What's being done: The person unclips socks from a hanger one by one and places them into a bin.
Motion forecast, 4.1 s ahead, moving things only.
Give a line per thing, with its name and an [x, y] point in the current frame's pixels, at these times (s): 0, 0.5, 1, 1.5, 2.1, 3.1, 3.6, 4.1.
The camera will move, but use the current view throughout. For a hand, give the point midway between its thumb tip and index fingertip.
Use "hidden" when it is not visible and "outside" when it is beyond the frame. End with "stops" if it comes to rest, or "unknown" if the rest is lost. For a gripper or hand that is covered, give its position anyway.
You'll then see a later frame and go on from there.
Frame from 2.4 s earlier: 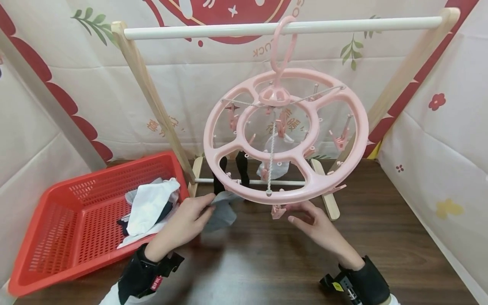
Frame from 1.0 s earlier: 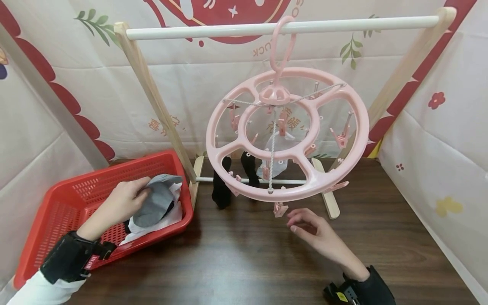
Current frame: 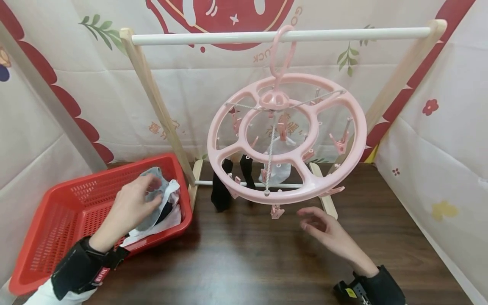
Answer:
white sock: [277, 169] [277, 169] [277, 169] [277, 169] [277, 169] [275, 173] [277, 183] [279, 189]
pink round clip hanger: [285, 136] [285, 136] [285, 136] [283, 137] [283, 139] [284, 142] [285, 145] [284, 148]
left hand: [171, 190] [209, 210] [239, 226] [244, 232] [255, 216] [278, 188] unknown
right hand: [308, 218] [320, 179] [312, 142] [292, 129] [285, 126] [289, 134] stops

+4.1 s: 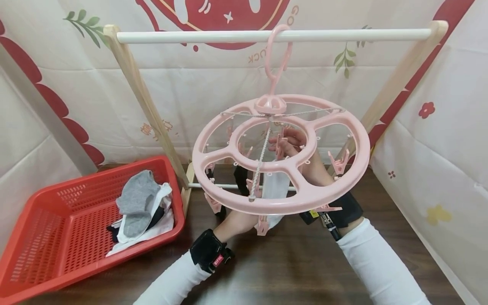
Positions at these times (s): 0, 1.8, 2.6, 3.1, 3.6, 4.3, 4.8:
white sock: [274, 191] [208, 213] [145, 183] [145, 202] stops
pink round clip hanger: [280, 151] [282, 137] stops
left hand: [270, 205] [204, 212] [145, 176] [139, 200] [139, 213] [187, 236] [212, 255]
right hand: [288, 137] [295, 182] [294, 193] [299, 200] [291, 220] [251, 214] [231, 194]

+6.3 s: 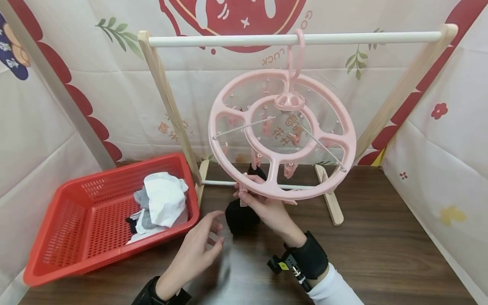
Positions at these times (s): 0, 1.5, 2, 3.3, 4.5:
black sock: [242, 217] [260, 231] [261, 237] [218, 211] [177, 190]
left hand: [232, 227] [265, 235] [264, 239] [222, 199] [171, 176]
right hand: [246, 187] [269, 196] stops

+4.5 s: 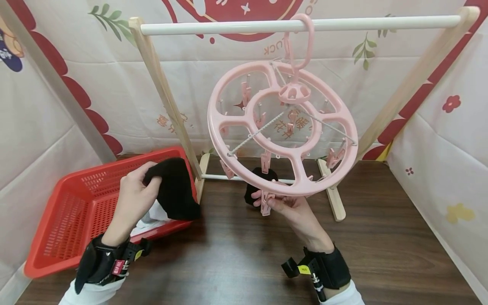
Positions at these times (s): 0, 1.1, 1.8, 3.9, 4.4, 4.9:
black sock: [175, 186] [163, 186] [161, 192] stops
black sock: [258, 186] [258, 186] [258, 186] [258, 186] [259, 203] [259, 206]
left hand: [169, 172] [150, 168] [162, 171] [241, 209] [268, 197] [272, 201]
right hand: [270, 195] [269, 197] [275, 198] [276, 166] stops

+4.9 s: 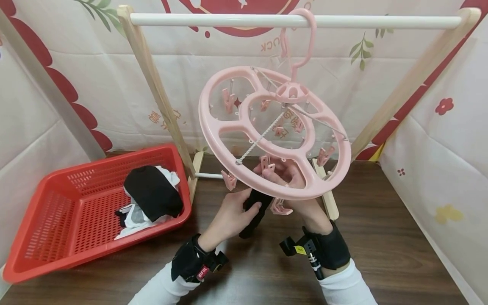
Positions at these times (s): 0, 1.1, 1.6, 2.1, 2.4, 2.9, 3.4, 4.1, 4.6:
black sock: [255, 209] [259, 225] [249, 220] [236, 213] [223, 208] [198, 199] [174, 191] [152, 184] [155, 190]
left hand: [268, 202] [264, 218] [257, 216] [243, 208] [231, 201] [205, 192] [175, 177] [147, 170] [122, 162]

